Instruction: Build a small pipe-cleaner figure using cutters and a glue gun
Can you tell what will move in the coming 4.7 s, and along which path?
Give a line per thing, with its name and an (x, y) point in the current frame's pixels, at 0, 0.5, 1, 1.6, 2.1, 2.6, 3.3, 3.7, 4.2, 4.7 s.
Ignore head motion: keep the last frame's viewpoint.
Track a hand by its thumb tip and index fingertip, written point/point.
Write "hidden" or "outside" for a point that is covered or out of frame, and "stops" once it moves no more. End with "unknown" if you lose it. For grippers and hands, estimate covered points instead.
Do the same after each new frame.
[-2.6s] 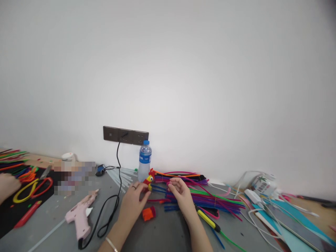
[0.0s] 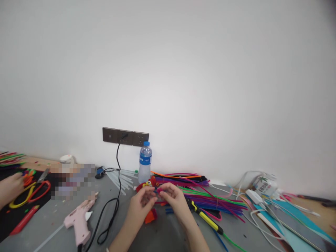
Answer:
small magenta pipe-cleaner coil: (159, 190) (152, 191) (151, 191) (152, 194) (151, 196) (152, 198) (151, 200) (151, 200) (151, 200) (151, 194)
left hand: (155, 197)/(155, 190) (153, 194)/(153, 188) (153, 194)/(152, 190) (150, 197)/(154, 192) (151, 196)/(154, 192) (151, 196)/(156, 193) (152, 199)/(156, 197) (152, 200)/(157, 197) (152, 200)/(157, 197) (152, 195)/(154, 193)
right hand: (160, 192)/(161, 189) (154, 194)/(156, 192) (153, 194)/(155, 193) (153, 195)/(155, 191) (152, 197)/(153, 189) (152, 198)/(153, 189) (153, 200)/(156, 198) (153, 200)/(156, 199) (153, 200)/(156, 200) (155, 196)/(155, 186)

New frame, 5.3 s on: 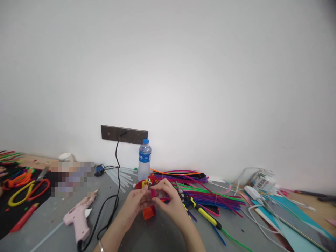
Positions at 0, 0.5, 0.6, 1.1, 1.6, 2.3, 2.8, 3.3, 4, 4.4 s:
left hand: (149, 185)/(155, 195) (154, 194)/(156, 200) (151, 189)/(155, 199) (152, 191)/(157, 199) (150, 188)/(155, 188) (148, 186)/(147, 178) (153, 191)/(151, 190) (151, 191)/(151, 191) (152, 192)/(151, 191) (152, 193)/(153, 191)

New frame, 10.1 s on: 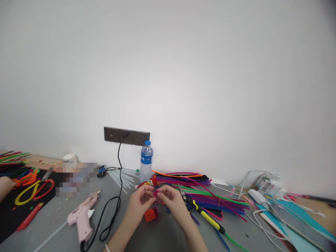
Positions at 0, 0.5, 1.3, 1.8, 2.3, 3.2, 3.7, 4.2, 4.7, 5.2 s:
small magenta pipe-cleaner coil: (155, 193) (156, 195) (166, 195) (159, 191) (160, 191) (156, 210) stops
orange pipe-cleaner body with magenta end: (151, 214) (151, 214) (151, 206) (153, 197) (154, 196) (147, 190) (150, 194) (150, 191) (143, 182) (149, 183)
pink hot glue gun: (82, 214) (82, 214) (82, 214) (82, 214) (82, 214) (82, 214) (82, 214) (83, 206) (155, 172) (174, 182)
left hand: (156, 198)/(154, 192) (156, 196)/(154, 196) (151, 210)/(153, 206) (158, 200)/(155, 198) (158, 199)/(154, 197) (148, 192)/(149, 186) (152, 197)/(151, 192) (153, 195)/(146, 193) (146, 185)/(143, 182) (151, 188)/(148, 183)
right hand: (157, 193)/(157, 194) (156, 195)/(156, 197) (165, 190)/(166, 193) (160, 189)/(161, 191) (163, 190)/(159, 189) (158, 207)/(158, 208) (79, 229)/(85, 211) (84, 232)/(95, 195) (149, 184)/(147, 189) (170, 188)/(164, 194)

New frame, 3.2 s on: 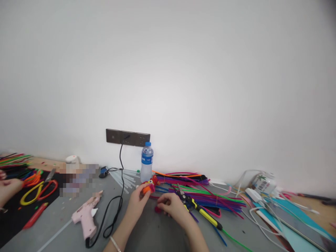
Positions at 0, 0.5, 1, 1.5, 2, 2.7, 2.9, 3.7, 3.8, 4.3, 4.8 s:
orange pipe-cleaner body with magenta end: (149, 189) (152, 193) (151, 190) (144, 182) (150, 182) (147, 182) stops
pink hot glue gun: (86, 213) (86, 213) (88, 204) (157, 171) (174, 181) (169, 183) (166, 185) (166, 185) (167, 185) (168, 184) (165, 186)
left hand: (150, 192)/(150, 185) (154, 196)/(153, 191) (154, 194)/(148, 193) (148, 184)/(145, 182) (153, 187)/(149, 183) (150, 184)/(145, 182) stops
right hand: (159, 205)/(160, 207) (86, 225)/(91, 209) (89, 229)/(99, 195) (151, 182)/(149, 187) (170, 186)/(165, 193) (169, 188)/(163, 192) (164, 191)/(163, 200) (163, 191)/(161, 201) (164, 191)/(162, 200) (164, 191)/(164, 200) (162, 193)/(162, 203)

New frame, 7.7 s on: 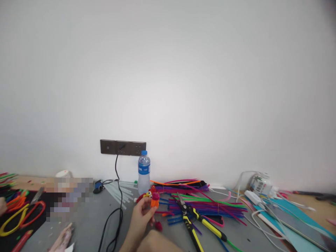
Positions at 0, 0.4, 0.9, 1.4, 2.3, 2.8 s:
small magenta pipe-cleaner coil: (159, 226) (157, 222) (166, 201) (167, 199) (169, 196) (167, 197)
left hand: (157, 206)/(153, 202) (154, 202)/(151, 199) (150, 198)/(149, 194) (151, 200)/(150, 196) (156, 205)/(155, 200) (156, 205)/(155, 200)
right hand: (143, 251)/outside (162, 226)/(157, 216) (163, 204)/(166, 200) (165, 202)/(163, 199) (170, 195)/(169, 195) (168, 198)/(168, 198)

